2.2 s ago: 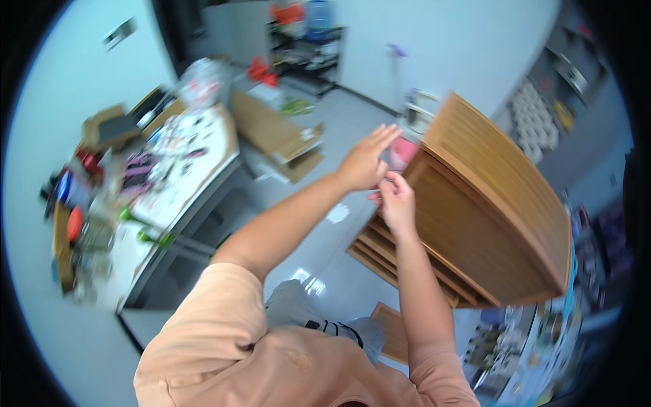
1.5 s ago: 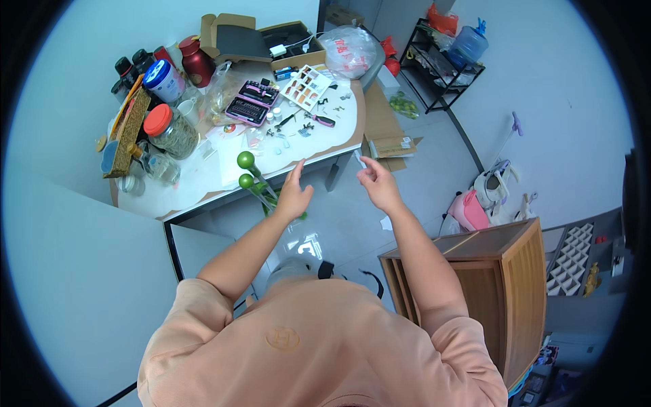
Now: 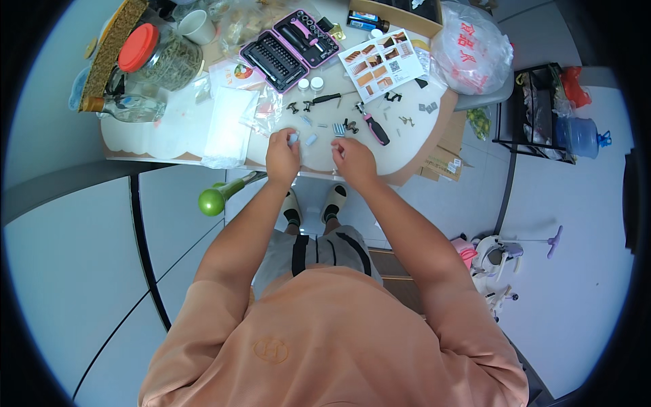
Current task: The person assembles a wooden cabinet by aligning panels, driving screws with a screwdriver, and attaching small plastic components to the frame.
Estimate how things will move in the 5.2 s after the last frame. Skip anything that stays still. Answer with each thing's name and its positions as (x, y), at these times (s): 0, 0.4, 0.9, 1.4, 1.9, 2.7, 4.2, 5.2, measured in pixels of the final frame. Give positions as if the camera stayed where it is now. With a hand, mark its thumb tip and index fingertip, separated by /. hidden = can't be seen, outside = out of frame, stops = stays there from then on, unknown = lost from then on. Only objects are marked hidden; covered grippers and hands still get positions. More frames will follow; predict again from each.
black-handled screwdriver: (328, 98) (328, 98) (320, 98) (397, 143) (408, 332) (396, 389) (414, 386) (425, 375)
small translucent plastic fitting: (293, 137) (293, 137) (310, 139) hidden hidden hidden hidden hidden
left hand: (297, 144)/(292, 132) (298, 145)/(291, 132) (318, 145)/(313, 129) (356, 137)/(362, 124) (409, 300)/(409, 296) (398, 333)/(407, 318) (453, 363)/(459, 360) (452, 366)/(467, 355)
right hand: (334, 153)/(334, 149) (322, 132)/(324, 129) (328, 101)/(324, 96) (387, 145)/(392, 140) (395, 300)/(393, 293) (394, 370)/(392, 364) (405, 367)/(407, 360) (428, 358)/(426, 350)

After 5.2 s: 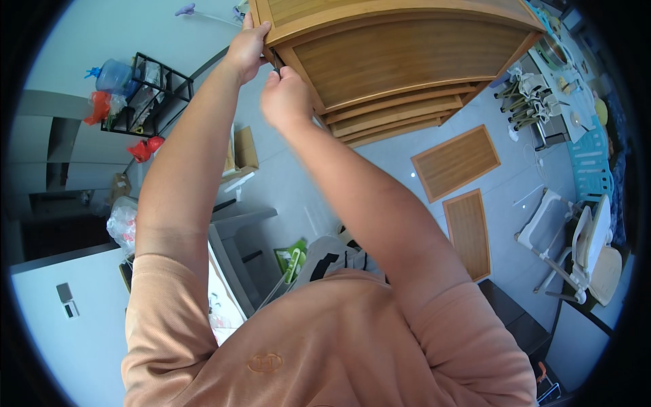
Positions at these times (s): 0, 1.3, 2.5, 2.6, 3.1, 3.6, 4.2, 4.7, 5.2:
black-handled screwdriver: (276, 64) hidden (341, 91) (364, 84) (386, 101) (313, 177) (223, 186) (189, 258) hidden
left hand: (269, 22)/(256, 14) (275, 19)/(262, 9) (304, 94)/(296, 85) (304, 99)/(295, 92) (375, 103)/(377, 99) (293, 172)/(301, 171) (218, 178)/(230, 172) (191, 260)/(194, 249) (219, 291)/(221, 291)
right hand: (275, 74)/(279, 80) (301, 66)/(305, 75) (350, 85)/(327, 68) (361, 86)/(357, 75) (381, 110)/(376, 108) (322, 180)/(326, 175) (253, 176)/(257, 175) (203, 241)/(205, 238) (203, 254)/(204, 251)

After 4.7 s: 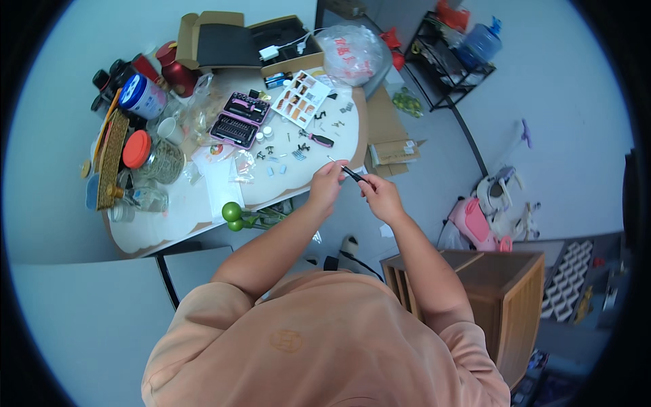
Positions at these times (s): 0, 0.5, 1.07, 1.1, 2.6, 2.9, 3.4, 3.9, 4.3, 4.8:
black-handled screwdriver: (352, 174) hidden hidden hidden (291, 148) stops
printed instruction sheet: (301, 99) (301, 99) (301, 98) (300, 99) (339, 95) (359, 132) (421, 200) (449, 328) (455, 345) (456, 329)
left hand: (338, 162)/(346, 164) (283, 172)/(278, 169) (289, 123)/(280, 130) (289, 122)/(280, 129) (320, 100)/(302, 88) (347, 144)/(347, 130) (413, 190)/(416, 176) (449, 309)/(447, 305) (452, 327)/(451, 323) (449, 309)/(447, 310)
right hand: (361, 184)/(360, 182) (321, 152)/(322, 151) (333, 129)/(334, 128) (334, 129)/(334, 127) (354, 107)/(343, 91) (374, 148)/(372, 136) (413, 211)/(415, 207) (445, 319)/(447, 313) (450, 342)/(453, 334) (452, 335)/(455, 326)

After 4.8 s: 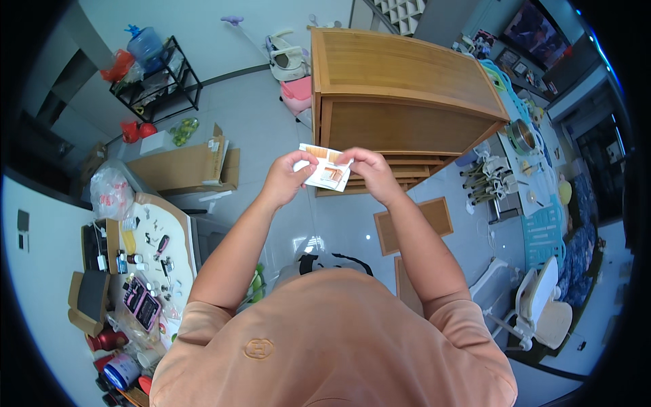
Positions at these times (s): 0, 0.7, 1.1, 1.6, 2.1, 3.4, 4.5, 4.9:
printed instruction sheet: (325, 168) (322, 117) (319, 118) (316, 109) (320, 118) (315, 113) (332, 147) (325, 172)
left hand: (315, 166)/(317, 166) (296, 109)/(299, 80) (297, 107)/(322, 83) (299, 106)/(325, 81) (313, 107)/(324, 82) (300, 105)/(322, 81) (321, 149)/(319, 146) (313, 157)/(318, 160)
right hand: (351, 165)/(340, 160) (331, 123)/(331, 124) (324, 119)/(323, 121) (315, 116)/(319, 103) (304, 127)/(321, 102) (309, 113)/(316, 102) (337, 147)/(335, 139) (336, 172)/(323, 170)

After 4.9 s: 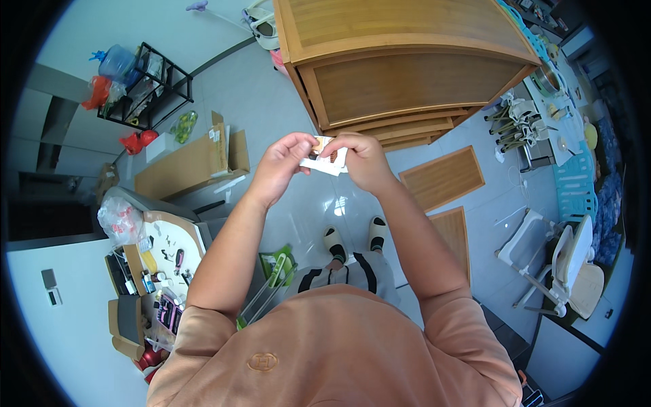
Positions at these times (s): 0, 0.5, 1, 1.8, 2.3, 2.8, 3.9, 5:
printed instruction sheet: (325, 156) (319, 109) (300, 75) (300, 74) (296, 71) (301, 74) (302, 79) (319, 111)
left hand: (306, 141)/(315, 142) (288, 107)/(290, 98) (271, 74)/(300, 41) (276, 71)/(300, 39) (277, 72)/(301, 39) (276, 72)/(300, 37) (278, 72)/(302, 37) (274, 77)/(293, 40)
right hand: (340, 152)/(324, 153) (315, 111)/(317, 111) (312, 84)/(312, 84) (310, 84)/(311, 84) (307, 81)/(307, 83) (301, 76)/(308, 78) (303, 82)/(305, 75) (319, 111)/(324, 113)

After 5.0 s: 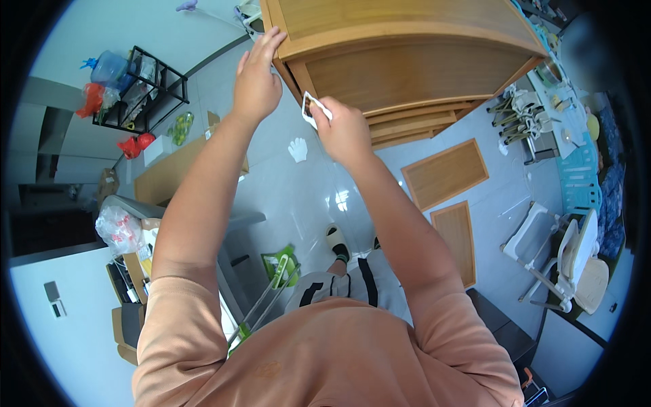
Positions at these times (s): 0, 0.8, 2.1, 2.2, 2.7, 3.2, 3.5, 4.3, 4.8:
printed instruction sheet: (314, 110) (348, 144) (303, 159) (291, 173) (249, 271) (197, 283) (190, 278) (184, 275) (176, 267)
pink and black tool case: hidden (177, 322) (177, 322) (177, 322) (177, 322) (177, 322) (177, 322) (177, 322) (196, 316)
left hand: (264, 75)/(283, 35) (327, 137)/(337, 145) (286, 164)/(298, 165) (274, 178)/(287, 175) (240, 277)/(244, 269) (191, 291)/(192, 286) (181, 289)/(190, 282) (195, 300)/(196, 299) (213, 321)/(222, 322)
right hand: (314, 110)/(319, 111) (342, 135)/(340, 148) (304, 161)/(305, 165) (290, 173)/(294, 180) (248, 268)/(259, 265) (194, 275)/(196, 272) (187, 277)/(190, 275) (179, 270)/(181, 272) (168, 249)/(169, 245)

